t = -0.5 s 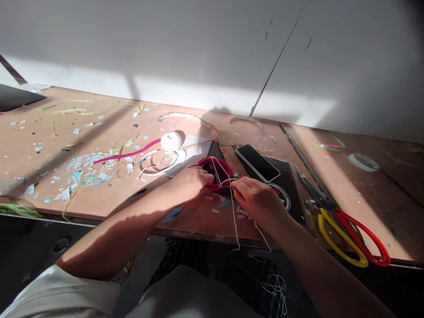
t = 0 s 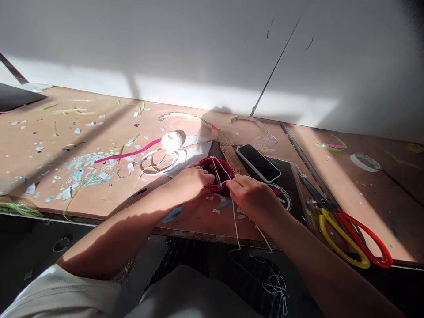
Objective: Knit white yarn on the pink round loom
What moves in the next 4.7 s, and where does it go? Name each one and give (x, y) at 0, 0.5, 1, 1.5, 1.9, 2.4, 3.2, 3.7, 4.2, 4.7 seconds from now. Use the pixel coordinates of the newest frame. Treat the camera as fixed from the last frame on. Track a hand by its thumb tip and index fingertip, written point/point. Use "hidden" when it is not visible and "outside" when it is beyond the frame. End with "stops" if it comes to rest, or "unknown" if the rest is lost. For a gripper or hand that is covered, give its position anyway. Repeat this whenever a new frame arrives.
white yarn strand: (233, 198) (232, 198) (233, 198) (232, 197) (233, 198) (233, 201) (234, 199) (234, 198) (235, 203) (235, 206)
left hand: (215, 190)/(209, 192) (217, 189)/(209, 190) (219, 191)/(219, 196) (220, 196)/(219, 192) (220, 194)/(219, 192) (219, 195)/(215, 194) (217, 195)/(217, 190) (216, 192)/(221, 195) (220, 194)/(222, 196) (219, 196)/(216, 194)
right hand: (232, 187)/(230, 193) (224, 181)/(223, 184) (223, 179)/(223, 184) (227, 177)/(226, 182) (227, 178)/(225, 184) (223, 178)/(223, 185) (228, 177)/(227, 183) (229, 177)/(228, 183) (225, 178)/(225, 183) (225, 180)/(224, 186)

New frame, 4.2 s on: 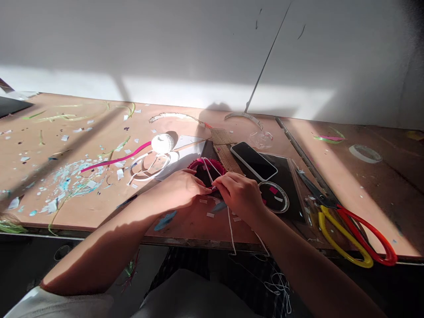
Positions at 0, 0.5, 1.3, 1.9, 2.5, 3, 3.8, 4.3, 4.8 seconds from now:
pink round knitting loom: (207, 174) (207, 174) (206, 173) (203, 169) (205, 164) (206, 166) (206, 166) (204, 166) (201, 166)
white yarn strand: (228, 207) (229, 210) (231, 186) (217, 189) (222, 200) (222, 204) (222, 202) (220, 197) (216, 196)
left hand: (211, 198)/(214, 199) (211, 200)/(209, 197) (206, 189)/(210, 193) (190, 156)/(193, 152) (203, 165)/(204, 167) (206, 172)/(208, 168) (206, 170)/(206, 167) (205, 168)/(204, 167) (196, 167)/(203, 168)
right hand: (217, 181)/(217, 186) (217, 182)/(217, 189) (244, 163)/(242, 168) (223, 177)/(222, 181) (215, 171)/(212, 172) (217, 173)/(215, 176) (217, 172)/(214, 175) (218, 174)/(216, 178) (220, 173)/(218, 176)

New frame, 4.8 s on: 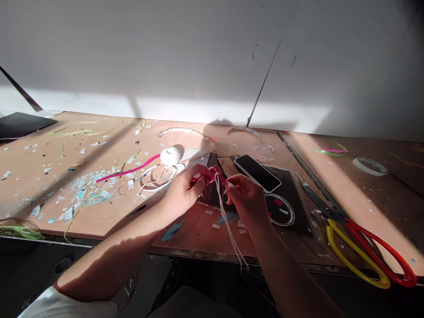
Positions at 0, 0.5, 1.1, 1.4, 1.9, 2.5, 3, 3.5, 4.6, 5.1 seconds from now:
white yarn strand: (222, 207) (221, 209) (222, 208) (222, 206) (224, 212) (234, 203) (227, 222) (230, 228) (230, 225) (231, 229)
left hand: (204, 178)/(210, 179) (213, 184)/(219, 187) (213, 180)/(217, 183) (211, 178)/(215, 183) (214, 181)/(219, 185) (215, 189)/(219, 169) (220, 196)/(221, 169) (216, 186)/(222, 167) (214, 188)/(222, 168) (214, 184)/(222, 167)
right hand: (226, 184)/(223, 187) (220, 189)/(220, 192) (220, 185)/(218, 187) (226, 183)/(225, 185) (251, 184)/(242, 185) (241, 182)/(238, 189) (222, 188)/(222, 186) (223, 194)/(217, 182) (222, 193)/(220, 192) (221, 195)/(216, 192)

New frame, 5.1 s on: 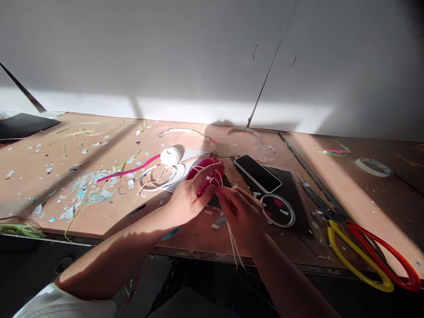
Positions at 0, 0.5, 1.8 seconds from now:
white yarn strand: (230, 230) (224, 218) (222, 222)
right hand: (220, 195)/(215, 192) (222, 193)/(219, 192) (250, 237)/(240, 237)

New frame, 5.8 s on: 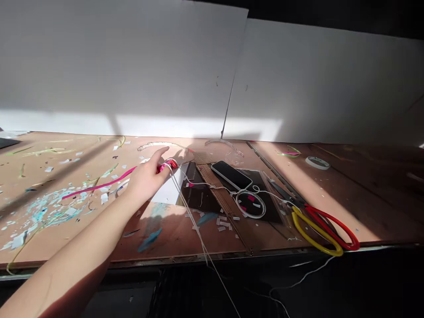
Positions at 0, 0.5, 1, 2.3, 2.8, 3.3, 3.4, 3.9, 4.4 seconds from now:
pink round knitting loom: (166, 166) (159, 161) (177, 170) (178, 172) (169, 164) (175, 168) (179, 170) (178, 171) (184, 177)
white yarn strand: hidden hidden (186, 217) (191, 217) (194, 216) (197, 215) (189, 200) (222, 190) (202, 199)
left hand: (166, 165)/(167, 149) (160, 161)/(163, 151) (176, 175)/(180, 160) (187, 182)/(191, 159) (173, 170)/(177, 153) (180, 177)/(190, 168) (184, 181)/(195, 171) (181, 180)/(192, 170) (190, 187)/(202, 182)

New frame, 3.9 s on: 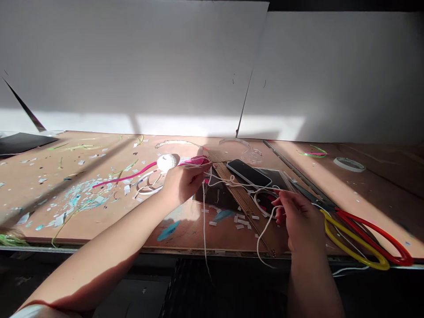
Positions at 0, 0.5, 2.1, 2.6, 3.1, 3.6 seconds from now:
pink round knitting loom: (197, 165) (204, 171) (204, 175) (210, 173) (220, 179) (221, 181)
white yarn strand: (242, 186) (221, 193) hidden (269, 220) (268, 228) (287, 223)
left hand: (200, 174)/(211, 164) (209, 181)/(221, 177) (209, 175)/(214, 170) (211, 178)/(217, 171) (218, 185)/(227, 182) (218, 189)/(227, 187)
right hand: (280, 191)/(277, 189) (199, 205)/(203, 200) unknown

